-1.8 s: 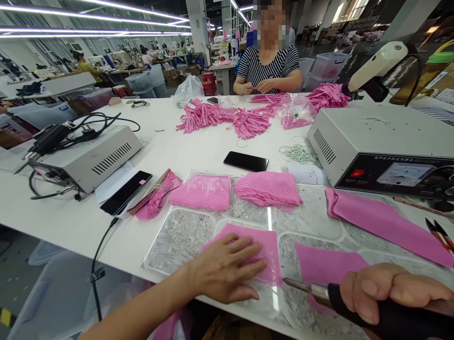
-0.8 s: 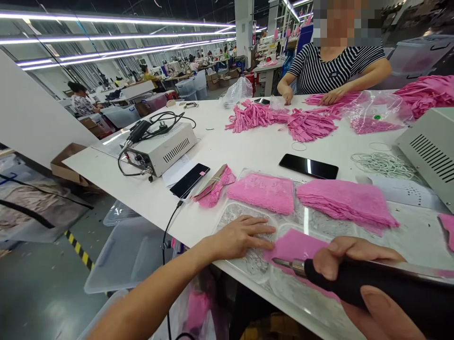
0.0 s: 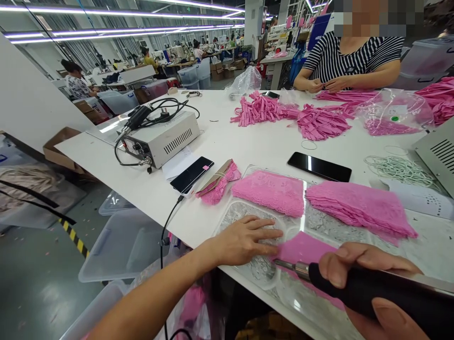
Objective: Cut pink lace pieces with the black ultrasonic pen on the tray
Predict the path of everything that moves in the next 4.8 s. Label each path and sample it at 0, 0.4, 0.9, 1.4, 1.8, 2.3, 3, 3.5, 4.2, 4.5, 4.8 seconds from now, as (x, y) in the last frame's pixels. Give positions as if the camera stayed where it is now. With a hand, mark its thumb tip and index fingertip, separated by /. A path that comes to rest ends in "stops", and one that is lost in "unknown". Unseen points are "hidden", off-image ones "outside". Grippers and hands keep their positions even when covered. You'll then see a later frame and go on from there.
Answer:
black ultrasonic pen: (383, 293) (380, 295) (385, 290) (378, 288) (402, 287) (392, 279) outside outside outside stops
left hand: (262, 246)/(275, 253) (265, 248)/(274, 253) (263, 245)/(274, 252) (262, 244)/(273, 251) (257, 240)/(266, 250) (259, 245)/(268, 252) (263, 253)/(285, 257) (278, 248)/(296, 249) (293, 254)/(303, 250) stops
right hand: (374, 288)/(361, 269) (378, 295)/(363, 269) (381, 291)/(358, 264) (363, 284)/(358, 270) (372, 277)/(370, 263) (363, 269)/(360, 255) (428, 231)/(430, 227) (407, 230)/(412, 223) (410, 230)/(412, 222) (406, 228)/(409, 221) (402, 228)/(408, 224)

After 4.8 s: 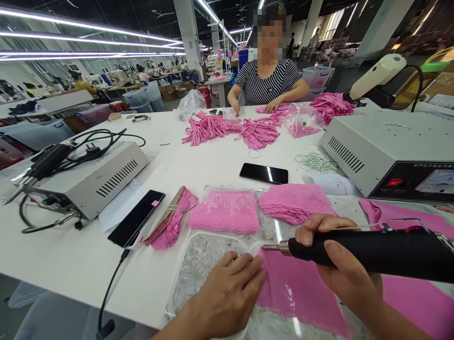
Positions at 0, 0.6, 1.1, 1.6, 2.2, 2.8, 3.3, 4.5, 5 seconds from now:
black ultrasonic pen: (367, 251) (353, 257) (345, 262) (335, 270) (330, 275) (452, 258) (414, 252) outside outside
left hand: (259, 287)/(266, 275) (245, 309)/(253, 294) (242, 311)/(251, 296) (241, 317)/(249, 298) (240, 316)/(249, 299) (257, 289)/(269, 275) (262, 278)/(269, 263) (255, 276)/(266, 263) (260, 279)/(273, 269)
right hand: (322, 236)/(324, 232) (322, 245)/(321, 237) (317, 250)/(317, 242) (317, 260)/(314, 249) (306, 264)/(306, 260) (385, 235)/(387, 231) (356, 237)/(355, 231) (431, 243)/(421, 235) (452, 248)/(439, 241)

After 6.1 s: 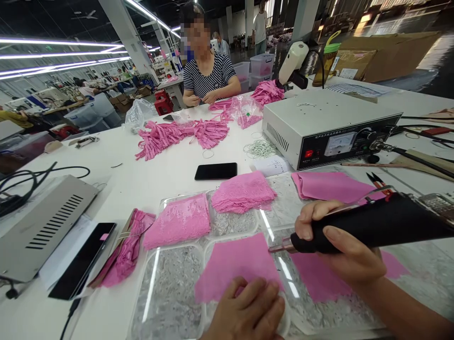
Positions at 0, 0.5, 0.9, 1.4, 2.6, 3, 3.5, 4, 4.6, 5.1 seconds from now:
black ultrasonic pen: (365, 228) (365, 226) (373, 235) (391, 235) (405, 218) (423, 224) (421, 223) (435, 232) (440, 235) (443, 216)
left hand: (289, 337)/(280, 301) outside/(279, 304) outside/(281, 306) outside/(283, 306) (337, 303)/(321, 272) (338, 330)/(322, 297) (338, 328)/(323, 295) outside/(327, 308) outside/(327, 307) (314, 282)/(307, 259)
right hand: (328, 226)/(320, 220) (325, 226)/(319, 222) (342, 240)/(331, 234) (356, 235)/(343, 229) (350, 214)/(352, 212) (382, 219)/(371, 214) (375, 225)/(369, 222) (399, 238)/(384, 231) (402, 240)/(386, 236) (397, 211)/(390, 204)

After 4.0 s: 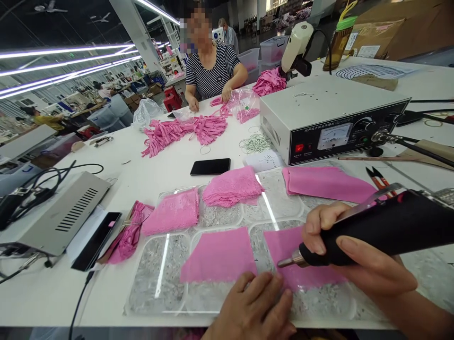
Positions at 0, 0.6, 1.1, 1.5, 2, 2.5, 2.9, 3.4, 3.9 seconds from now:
black ultrasonic pen: (372, 230) (372, 233) (395, 216) (400, 210) outside outside outside outside outside
left hand: (300, 327)/(290, 296) (301, 329)/(290, 295) (281, 273)/(279, 252) (281, 271)/(278, 250) (280, 270)/(277, 249) (281, 270)/(277, 248) (284, 270)/(278, 248) (283, 271)/(276, 249) (273, 263)/(276, 248)
right hand: (340, 235)/(330, 228) (337, 236)/(331, 233) (355, 209)/(350, 202) (349, 206)/(345, 203) (395, 202)/(387, 199) (419, 198)/(416, 194) (429, 202)/(424, 196) outside outside

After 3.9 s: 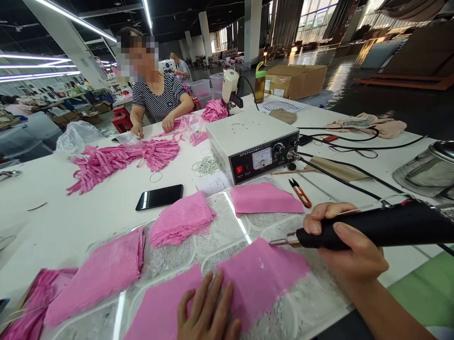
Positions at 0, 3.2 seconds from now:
black ultrasonic pen: (369, 229) (424, 252)
right hand: (334, 224)/(331, 219) (400, 240)/(399, 233)

